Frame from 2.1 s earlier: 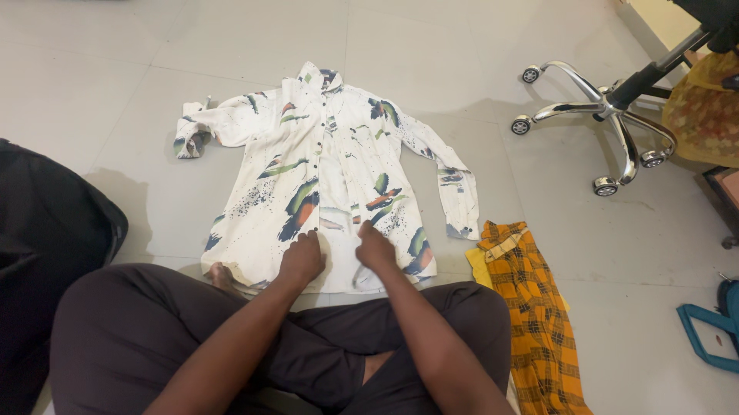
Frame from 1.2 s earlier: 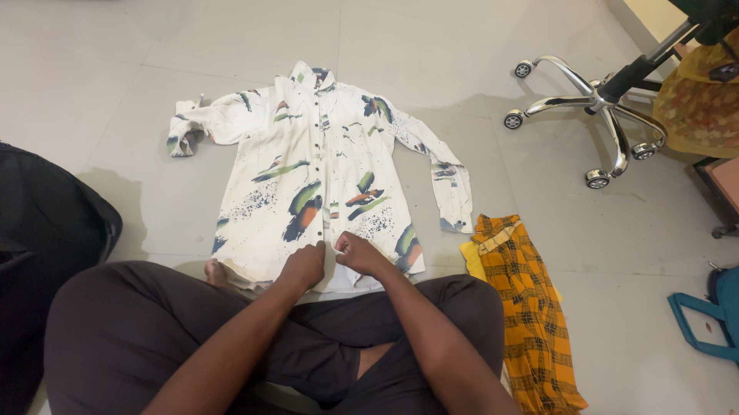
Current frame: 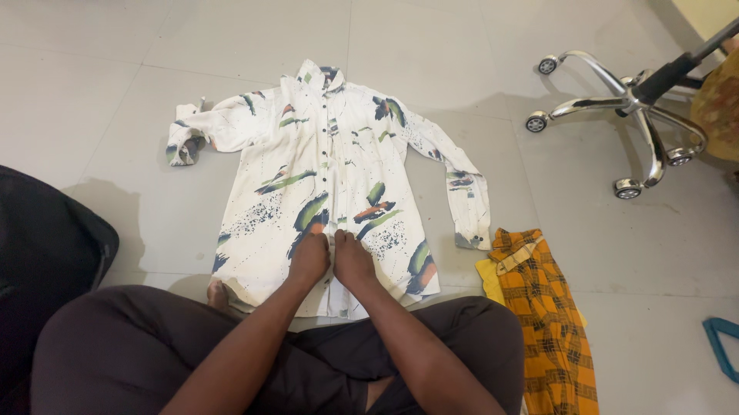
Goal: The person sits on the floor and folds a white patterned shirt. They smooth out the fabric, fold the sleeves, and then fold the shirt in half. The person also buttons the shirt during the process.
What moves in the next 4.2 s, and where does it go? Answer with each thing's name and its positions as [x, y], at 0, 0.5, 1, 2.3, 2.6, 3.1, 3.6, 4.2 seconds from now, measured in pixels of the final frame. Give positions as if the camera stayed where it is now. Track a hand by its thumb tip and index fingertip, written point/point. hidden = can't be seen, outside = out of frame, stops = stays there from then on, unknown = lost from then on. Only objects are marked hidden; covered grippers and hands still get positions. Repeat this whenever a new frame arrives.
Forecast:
right hand: [343, 256]/[342, 242] [344, 255]/[341, 251] [335, 254]/[333, 258] [339, 254]/[340, 244] [339, 254]/[344, 245] [339, 254]/[344, 247] stops

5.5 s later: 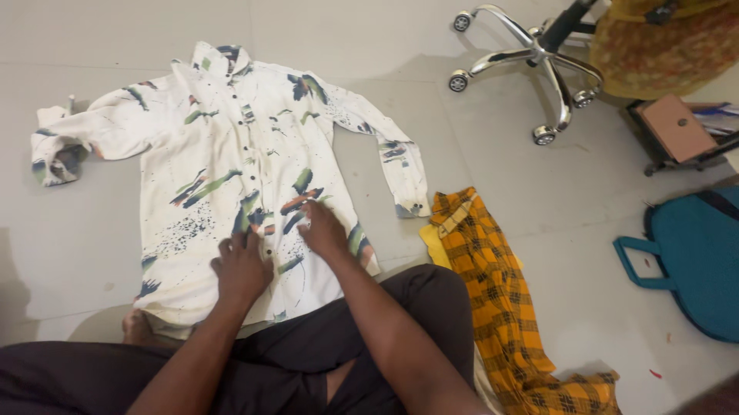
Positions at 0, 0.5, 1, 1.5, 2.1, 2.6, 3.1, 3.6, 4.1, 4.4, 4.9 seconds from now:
white patterned shirt: [246, 182] [263, 189] [249, 186] stops
left hand: [271, 262]/[254, 236] [289, 284]/[262, 242] [258, 222]/[247, 212] [265, 222]/[250, 217] [259, 227]/[249, 220] [247, 210]/[246, 211] [253, 213]/[250, 220] [260, 219]/[258, 223] [260, 215]/[253, 214] [264, 219]/[259, 213] [264, 225]/[263, 210]
right hand: [298, 233]/[306, 211] [333, 245]/[346, 212] [286, 215]/[291, 204] [278, 221]/[283, 199] [280, 221]/[276, 216] [288, 211]/[281, 207] [267, 218]/[267, 220] [270, 229]/[262, 222] [272, 218]/[281, 204] stops

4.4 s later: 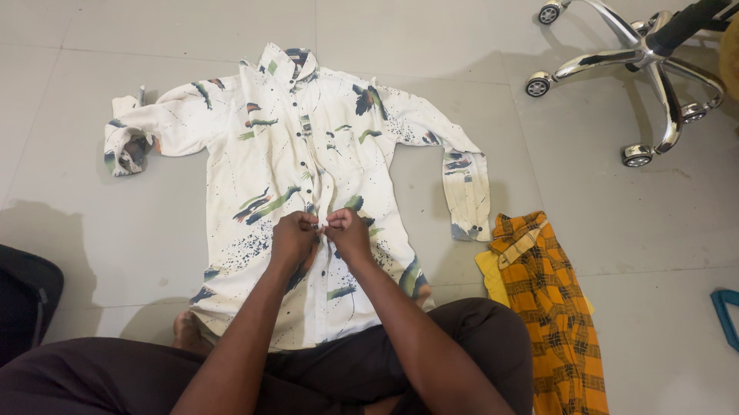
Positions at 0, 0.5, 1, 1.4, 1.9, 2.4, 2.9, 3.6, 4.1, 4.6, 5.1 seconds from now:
white patterned shirt: [305, 190] [306, 191] [304, 192] [304, 193] [303, 190] [303, 191] [303, 192] [304, 189] [303, 188] [313, 219] [315, 209]
left hand: [318, 229]/[314, 222] [319, 237]/[318, 220] [315, 229]/[316, 222] [314, 228]/[315, 223] [316, 227]/[315, 224] [316, 228]/[314, 226] [317, 226]/[315, 227] [312, 224]/[306, 216] [316, 233]/[303, 219] [339, 306]/[310, 264] [313, 255]/[297, 243]
right hand: [323, 228]/[329, 219] [325, 227]/[333, 217] [325, 226]/[331, 218] [326, 224]/[331, 219] [324, 223]/[331, 220] [326, 225]/[330, 218] [323, 229]/[328, 223] [323, 230]/[320, 223] [343, 219]/[346, 202] [377, 272]/[390, 242] [360, 238]/[368, 231]

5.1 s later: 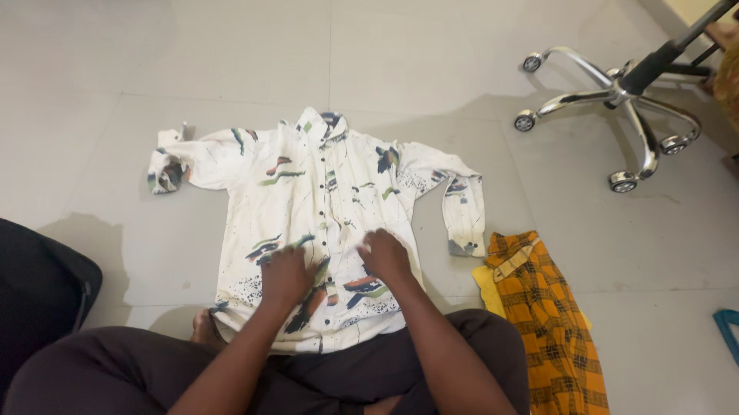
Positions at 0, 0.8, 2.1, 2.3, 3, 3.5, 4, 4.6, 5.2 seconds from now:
left hand: [317, 265]/[303, 256] [318, 245]/[316, 243] [299, 240]/[301, 238] [291, 232]/[290, 233] [322, 240]/[320, 238] [316, 235]/[316, 234] [319, 228]/[319, 234] [313, 225]/[308, 226] [311, 229]/[312, 230]
right hand: [358, 251]/[366, 246] [337, 228]/[340, 223] [341, 230]/[346, 228] [350, 235]/[350, 229] [328, 243]/[327, 243] [323, 244]/[324, 237] [323, 237]/[324, 235] [335, 238]/[334, 225] [337, 230]/[339, 216]

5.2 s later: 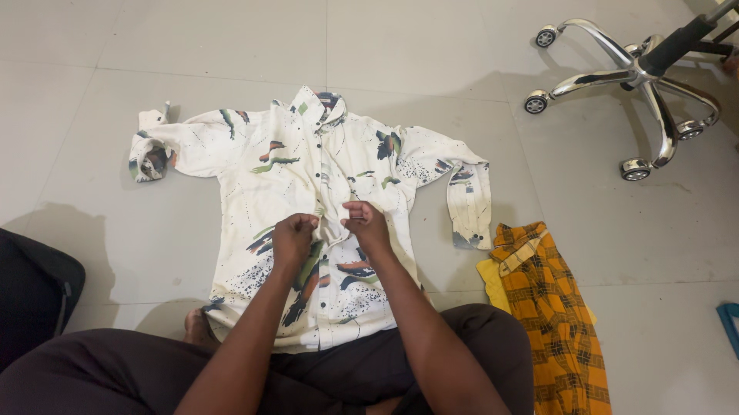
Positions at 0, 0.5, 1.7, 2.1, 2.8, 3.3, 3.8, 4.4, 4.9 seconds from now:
white patterned shirt: [316, 216] [317, 214] [319, 216] [318, 218] [318, 216] [318, 217] [318, 217] [320, 217] [326, 231]
left hand: [314, 224]/[315, 224] [321, 229]/[320, 222] [324, 228]/[324, 221] [324, 231]/[326, 225] [324, 228]/[322, 226] [323, 228]/[324, 227] [322, 226]/[320, 223] [315, 228]/[314, 223] [337, 297]/[334, 262]
right hand: [343, 224]/[345, 208] [338, 226]/[340, 210] [332, 227]/[337, 212] [334, 227]/[341, 217] [332, 225]/[336, 219] [329, 227]/[333, 217] [329, 229]/[331, 222] [334, 230]/[333, 222] [363, 275]/[381, 256]

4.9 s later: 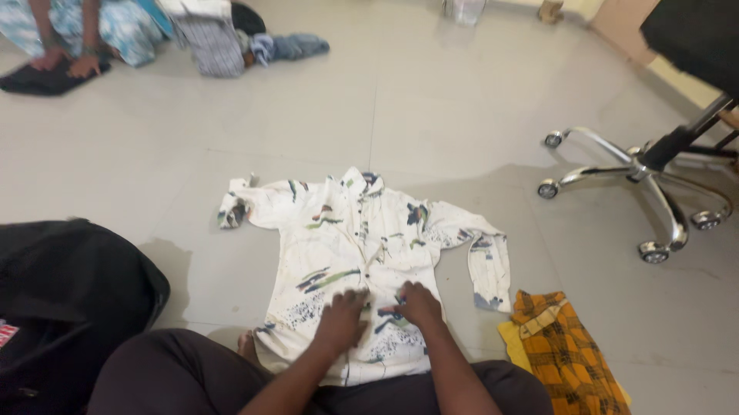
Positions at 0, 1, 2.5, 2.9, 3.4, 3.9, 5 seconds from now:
white patterned shirt: [360, 271] [358, 277] [361, 278] [368, 281] [365, 272] [356, 286] [353, 279]
left hand: [364, 326]/[365, 296] [360, 374]/[357, 323] [363, 281]/[360, 282] [386, 240]/[379, 228] [373, 219]/[377, 203] [353, 326]/[329, 286] [352, 285]/[353, 283]
right hand: [388, 314]/[405, 300] [400, 335]/[412, 306] [387, 351]/[394, 337] [378, 358]/[386, 348] [373, 345]/[388, 344] [407, 327]/[424, 286] [389, 266]/[393, 250]

